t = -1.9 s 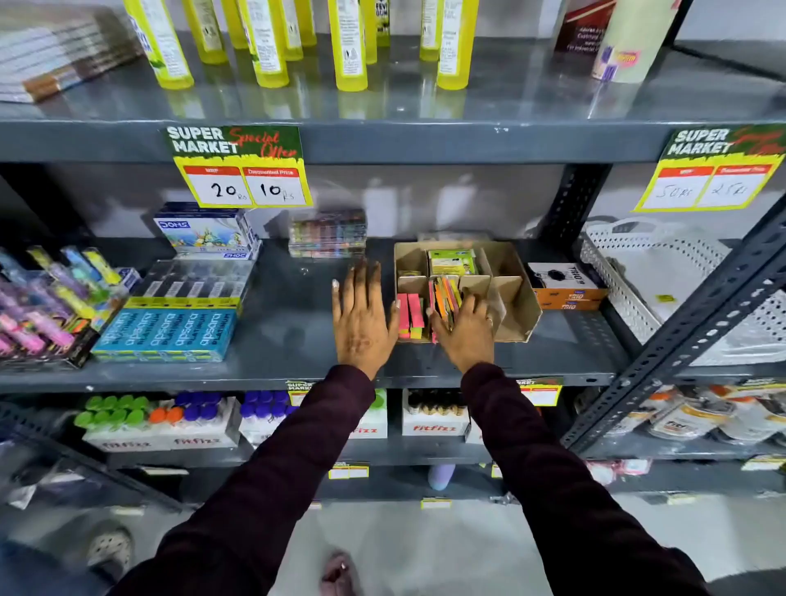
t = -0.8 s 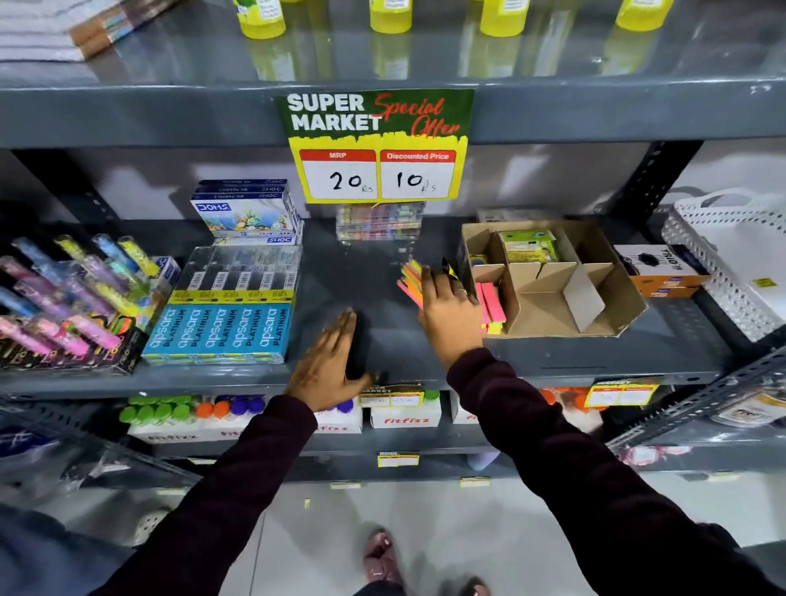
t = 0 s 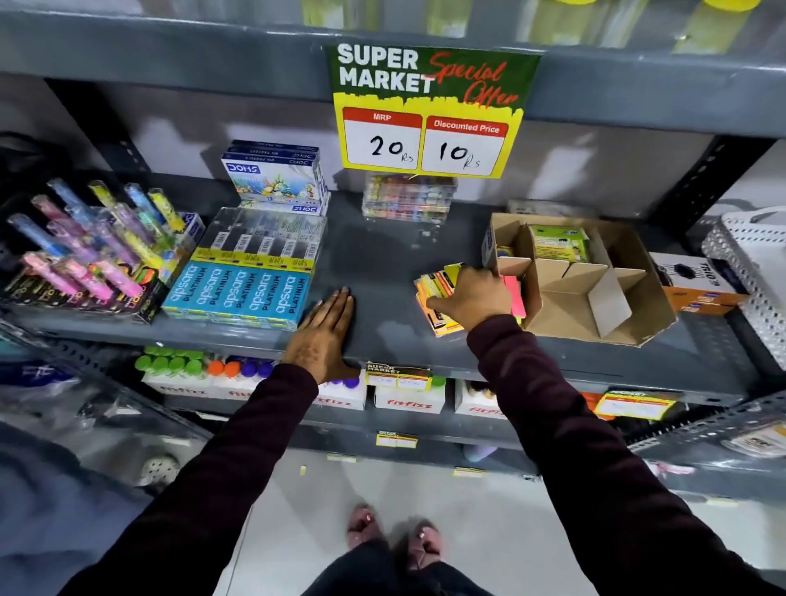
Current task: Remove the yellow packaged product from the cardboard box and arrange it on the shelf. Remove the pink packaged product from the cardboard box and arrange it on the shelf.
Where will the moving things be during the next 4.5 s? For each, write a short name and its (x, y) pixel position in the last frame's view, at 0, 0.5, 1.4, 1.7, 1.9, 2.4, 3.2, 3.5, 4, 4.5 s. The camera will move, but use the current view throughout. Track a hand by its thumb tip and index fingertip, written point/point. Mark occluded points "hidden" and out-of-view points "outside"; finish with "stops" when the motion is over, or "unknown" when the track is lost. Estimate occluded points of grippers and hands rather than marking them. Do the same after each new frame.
yellow sticky note pack: (451, 275) (429, 231) (427, 253) (427, 253) (427, 253) (427, 253) (427, 253) (427, 253) (427, 253) hidden
pink sticky note pack: hidden hidden hidden (363, 225) (340, 234) (338, 233) (331, 250) stops
yellow sticky note pack: hidden hidden hidden hidden hidden (461, 294) (435, 281) (372, 291) (379, 304) (408, 252)
orange sticky note pack: (437, 304) (364, 314) stops
right hand: (432, 290)/(464, 282) (434, 239)/(438, 249) (423, 308)/(462, 275) (386, 253)/(416, 247) (385, 242)/(381, 244) (389, 247)/(391, 240) (436, 294)/(454, 271) (388, 330)/(382, 307) (384, 305)/(406, 288) (384, 274)/(430, 255)

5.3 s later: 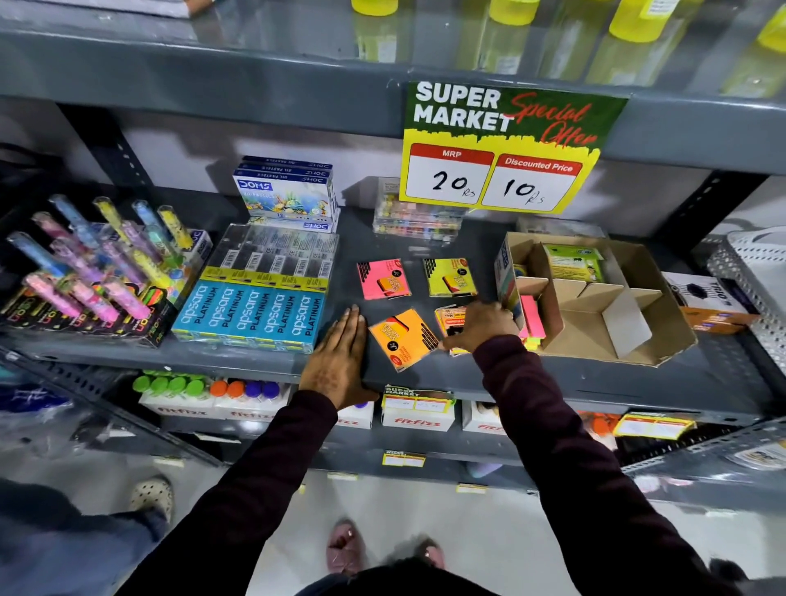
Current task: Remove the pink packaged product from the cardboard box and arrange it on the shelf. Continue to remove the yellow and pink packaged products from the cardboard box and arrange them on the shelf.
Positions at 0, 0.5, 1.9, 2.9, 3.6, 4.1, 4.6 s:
orange sticky note pack: (453, 326) (430, 295) (384, 275) (384, 275) (384, 275) (377, 271) (384, 327)
pink sticky note pack: hidden (454, 342) (451, 323) (400, 319) (417, 314) (427, 317) (439, 319)
left hand: (382, 396)/(357, 316) (370, 402)/(353, 329) (380, 396)/(356, 318) (382, 392)/(357, 313) (381, 393)/(356, 314) (362, 357)/(356, 316) (372, 402)/(355, 330)
right hand: (441, 344)/(475, 317) (434, 286)/(433, 288) (448, 327)/(472, 307) (385, 338)/(423, 309) (400, 330)/(446, 306) (363, 285)/(402, 271) (370, 351)/(411, 318)

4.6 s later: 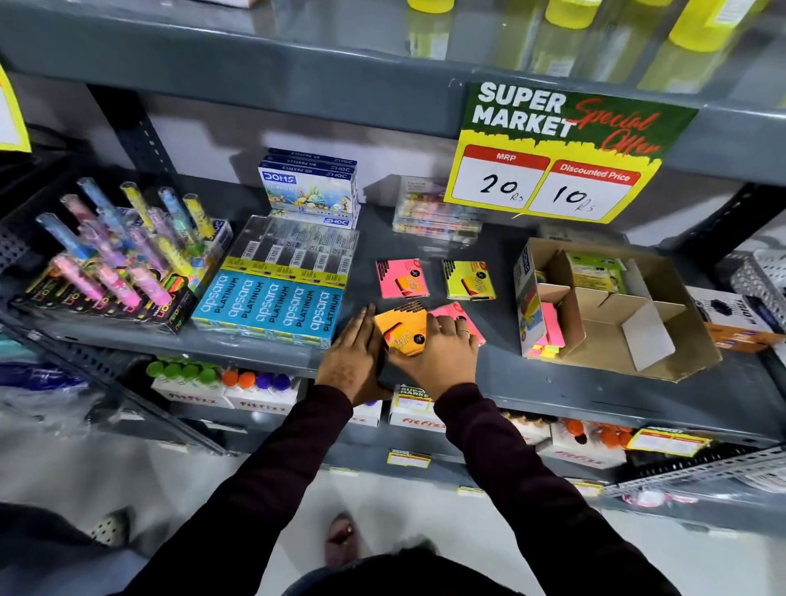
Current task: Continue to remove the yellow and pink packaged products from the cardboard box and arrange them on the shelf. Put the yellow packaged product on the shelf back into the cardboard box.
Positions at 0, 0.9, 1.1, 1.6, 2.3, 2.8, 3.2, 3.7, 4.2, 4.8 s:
yellow sticky note pack: (469, 279) (469, 279) (469, 279) (469, 279) (469, 279) (469, 279) (469, 279) (469, 279) (468, 276) (604, 326)
orange sticky note pack: (420, 347) (420, 347) (420, 347) (420, 347) (421, 344) (650, 318) (600, 344) (607, 352) stops
orange sticky note pack: (403, 327) (419, 320) (419, 320) (409, 311) (417, 330) (643, 309) (599, 336) (608, 348) stops
pink sticky note pack: (458, 322) (445, 275) (442, 265) (404, 276) stops
left hand: (385, 401)/(371, 328) (387, 375)/(375, 308) (390, 377)/(375, 310) (399, 386)/(376, 310) (394, 395)/(375, 313) (386, 405)/(371, 323) (393, 400)/(374, 315) (394, 391)/(376, 313) (394, 403)/(372, 321) (393, 404)/(372, 321)
right hand: (388, 350)/(430, 319) (449, 304)/(482, 296) (415, 275)/(439, 282) (389, 310)/(429, 296) (406, 356)/(452, 322) (603, 320)/(655, 333) (579, 333)/(602, 334) (513, 269)/(524, 261) (448, 292)/(494, 273) (581, 343)/(612, 333)

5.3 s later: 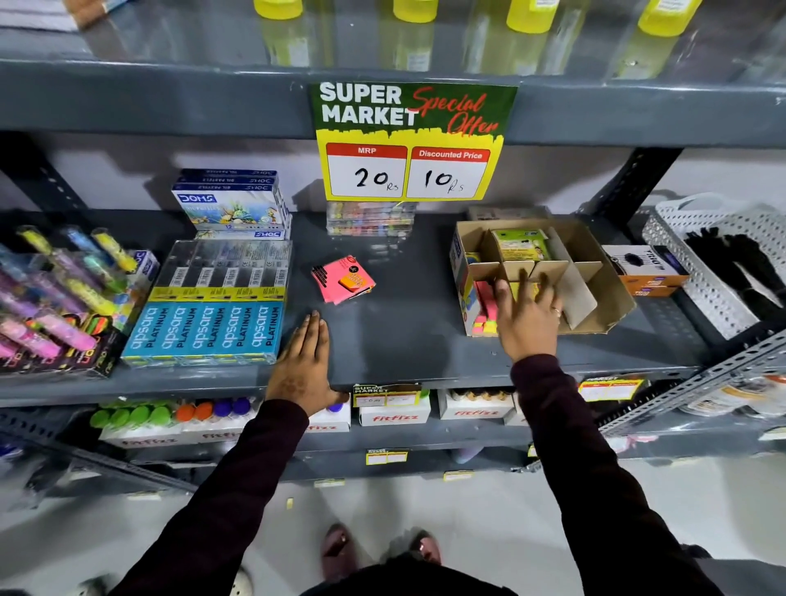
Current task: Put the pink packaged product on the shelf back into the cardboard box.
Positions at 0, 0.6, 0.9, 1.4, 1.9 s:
pink sticky note pack: (339, 289) (336, 282) (336, 279) (436, 278) (527, 291)
pink sticky note pack: (344, 278) (338, 276) (338, 272) (438, 272) (529, 287)
left hand: (342, 402)/(315, 330) (351, 396)/(316, 323) (354, 391)/(318, 316) (349, 405)/(318, 329) (352, 403)/(319, 325)
right hand: (492, 282)/(512, 278) (327, 303)/(362, 269) (327, 298)/(365, 264) (429, 297)/(468, 284) (523, 296)/(543, 291)

